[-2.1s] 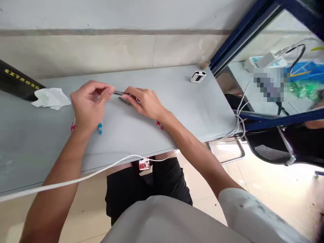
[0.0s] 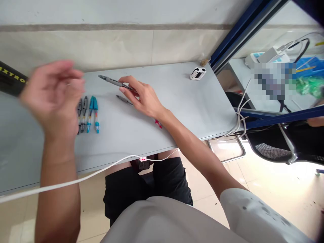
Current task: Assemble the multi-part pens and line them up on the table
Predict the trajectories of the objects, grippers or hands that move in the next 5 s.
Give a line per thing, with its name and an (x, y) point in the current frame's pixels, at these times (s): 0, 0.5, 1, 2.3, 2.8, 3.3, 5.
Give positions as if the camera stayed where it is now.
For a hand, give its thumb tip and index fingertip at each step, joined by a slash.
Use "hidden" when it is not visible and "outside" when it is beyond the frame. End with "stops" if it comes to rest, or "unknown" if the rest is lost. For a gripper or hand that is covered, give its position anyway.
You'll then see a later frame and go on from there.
gray gel pen: (119, 84) (124, 75) (124, 74) (128, 80) (126, 85) (128, 85) (129, 81)
left hand: (94, 90)/(81, 63) (139, 164)/(138, 164) unknown
right hand: (121, 88)/(119, 86) (126, 69)/(126, 83) (127, 69)/(128, 83) (124, 73)/(128, 83) (123, 78)/(126, 87) (125, 73)/(125, 86) (124, 76)/(129, 83)

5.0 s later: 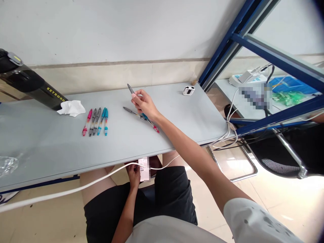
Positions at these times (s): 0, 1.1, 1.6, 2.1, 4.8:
gray gel pen: (134, 95) (136, 94) (136, 93) (133, 93) (153, 98)
right hand: (131, 92)/(134, 97) (135, 87)/(133, 96) (134, 89)/(135, 96) (131, 91)/(134, 98) (159, 83)/(160, 92)

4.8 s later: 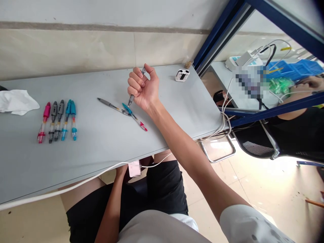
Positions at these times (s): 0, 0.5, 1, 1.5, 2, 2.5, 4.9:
gray gel pen: (137, 86) (137, 88) (138, 88) (137, 86) (137, 87) (137, 88) (92, 119)
right hand: (143, 64)/(144, 77) (144, 67)/(145, 78) (144, 67)/(146, 78) (144, 65)/(145, 77) (144, 65)/(145, 77) (143, 67)/(145, 77) (117, 112)/(119, 110)

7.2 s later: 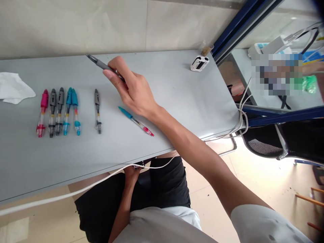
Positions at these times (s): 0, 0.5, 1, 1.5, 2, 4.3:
gray gel pen: (109, 70) (108, 72) (110, 74) (111, 70) (110, 71) (120, 60)
left hand: (142, 164)/(138, 160) (135, 156)/(134, 153) unknown
right hand: (106, 73)/(103, 77) (102, 74)/(109, 81) (105, 74)/(112, 82) (107, 70)/(116, 80) (108, 70)/(116, 81) (119, 44)/(118, 67)

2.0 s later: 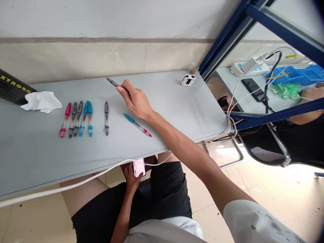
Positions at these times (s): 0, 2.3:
gray gel pen: (119, 88) (126, 81)
right hand: (118, 87)/(122, 95) (126, 72)/(124, 85)

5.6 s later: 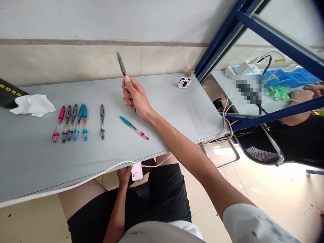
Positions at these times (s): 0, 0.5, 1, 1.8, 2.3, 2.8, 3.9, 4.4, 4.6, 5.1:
right hand: (125, 69)/(126, 88) (123, 70)/(124, 88) (122, 70)/(125, 88) (122, 73)/(130, 88) (127, 75)/(123, 85) (121, 77)/(127, 84) (122, 79)/(123, 87) (115, 80)/(124, 89) (119, 75)/(122, 86) (120, 79)/(125, 86)

